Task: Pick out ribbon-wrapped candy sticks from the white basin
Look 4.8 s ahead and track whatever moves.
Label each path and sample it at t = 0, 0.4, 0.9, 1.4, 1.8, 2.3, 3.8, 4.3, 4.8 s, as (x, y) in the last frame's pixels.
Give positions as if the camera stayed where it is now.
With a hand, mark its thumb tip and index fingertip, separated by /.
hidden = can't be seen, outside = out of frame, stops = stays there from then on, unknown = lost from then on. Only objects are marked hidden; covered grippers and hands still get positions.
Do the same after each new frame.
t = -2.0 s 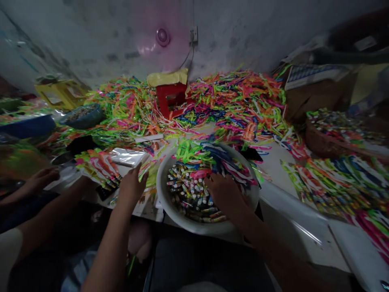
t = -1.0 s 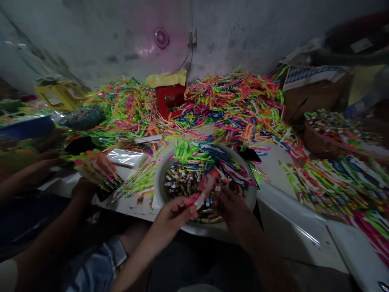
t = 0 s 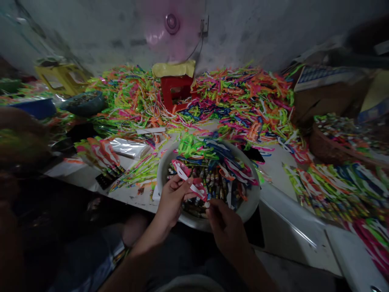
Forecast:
right hand: (209, 210)/(206, 207) (208, 208)/(208, 207) (208, 203)/(208, 203) (206, 206)/(208, 205) (208, 204)/(209, 203) (209, 201)/(208, 199) (207, 201)/(204, 197) (207, 200)/(202, 197) (199, 197)/(198, 206)

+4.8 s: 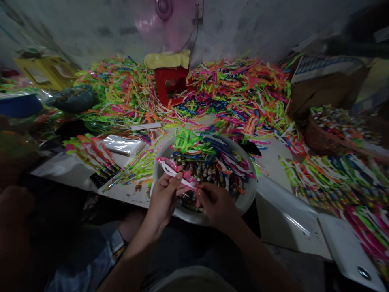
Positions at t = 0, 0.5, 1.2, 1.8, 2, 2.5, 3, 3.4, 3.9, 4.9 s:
pink and white ribbon candy stick: (179, 175) (120, 158) hidden hidden hidden hidden hidden hidden hidden hidden
green and white ribbon candy stick: hidden hidden (194, 141) (176, 140) (176, 153) (184, 177) (184, 177) (186, 178) (185, 177) hidden
left hand: (184, 175)/(183, 170) (125, 155)/(125, 156) (194, 148)/(193, 136) (179, 149)/(173, 143) (184, 157)/(179, 146) (183, 166)/(181, 164) (194, 175)/(183, 162) (194, 177)/(189, 167) (194, 178)/(189, 168) (187, 179)/(189, 169)
right hand: (196, 193)/(196, 202) (216, 171)/(210, 173) (205, 187)/(204, 182) (206, 187)/(205, 183) (209, 184)/(209, 180) (212, 192)/(209, 189) (209, 194)/(206, 192) (205, 193)/(202, 191) (205, 194)/(204, 195) (215, 183)/(215, 181)

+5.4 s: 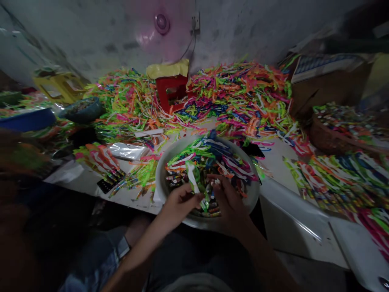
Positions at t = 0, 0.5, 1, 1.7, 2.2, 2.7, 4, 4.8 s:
green and white ribbon candy stick: (196, 182) (183, 180) (184, 180) (177, 181) (142, 151) hidden hidden hidden
orange and white ribbon candy stick: hidden hidden hidden hidden hidden (190, 165) (188, 178) (187, 179)
left hand: (205, 196)/(202, 199) (196, 184)/(195, 182) (196, 184)/(194, 181) (186, 186)/(175, 197) (141, 157)/(138, 149) (190, 169)/(188, 164) (196, 178)/(194, 175) (197, 179)/(194, 176)
right hand: (212, 187)/(208, 178) (209, 197)/(207, 194) (208, 197)/(207, 195) (199, 198)/(200, 201) (218, 181)/(210, 180) (205, 186)/(205, 182) (207, 201)/(206, 198) (205, 199)/(206, 201)

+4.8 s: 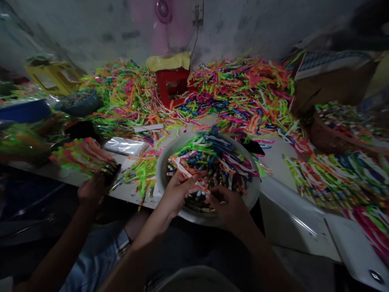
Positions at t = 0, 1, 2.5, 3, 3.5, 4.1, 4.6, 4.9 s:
orange and white ribbon candy stick: (189, 175) (187, 175) (148, 152) hidden hidden hidden hidden hidden
pink and white ribbon candy stick: hidden hidden hidden hidden (210, 178) (187, 169) (188, 174) (188, 175)
left hand: (200, 175)/(196, 172) (197, 176)/(195, 173) (147, 159)/(144, 150) (180, 162)/(180, 160) (203, 181)/(199, 179) (193, 172)/(188, 164) (195, 174)/(192, 165) (196, 175)/(192, 169)
right hand: (207, 195)/(207, 197) (206, 196)/(207, 197) (217, 177)/(211, 177) (213, 175)/(212, 171) (217, 179)/(217, 183) (211, 191)/(210, 187) (204, 195)/(206, 193) (203, 195)/(209, 195)

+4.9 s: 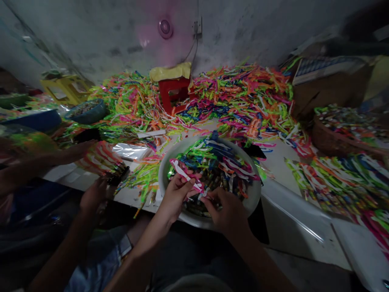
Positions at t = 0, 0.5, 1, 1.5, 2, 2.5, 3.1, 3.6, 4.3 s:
pink and white ribbon candy stick: (188, 178) (187, 179) (186, 179) (188, 178) (184, 182) (140, 161) (141, 162) (141, 162) hidden
blue and white ribbon candy stick: hidden hidden hidden hidden hidden hidden (185, 150) (189, 171) (190, 172)
left hand: (196, 179)/(193, 173) (196, 180)/(192, 175) (195, 180)/(191, 174) (196, 181)/(194, 176) (191, 185)/(190, 180) (149, 161)/(143, 150) (186, 155)/(189, 152) (194, 172)/(191, 161) (197, 173)/(193, 162)
right hand: (203, 199)/(209, 199) (203, 200)/(208, 200) (204, 200)/(208, 200) (201, 200)/(202, 197) (202, 201)/(200, 194) (205, 190)/(206, 183) (207, 190)/(204, 185) (213, 182)/(215, 178) (208, 194)/(210, 191)

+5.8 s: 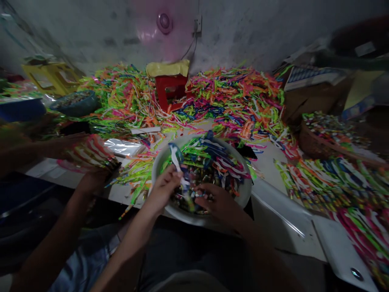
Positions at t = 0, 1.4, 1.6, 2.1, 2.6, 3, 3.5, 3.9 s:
green and white ribbon candy stick: hidden (190, 177) (197, 176) (189, 164) (179, 171) stops
left hand: (181, 171)/(185, 165) (186, 166)/(181, 153) (197, 177)/(193, 172) (199, 179)/(195, 180) (191, 172)/(186, 174) (193, 174)/(187, 174) stops
right hand: (198, 198)/(197, 192) (210, 182)/(206, 176) (213, 180)/(214, 178) (240, 175)/(229, 172) (205, 188)/(204, 182) (205, 189)/(206, 184) (205, 189)/(206, 186) (203, 190)/(204, 186)

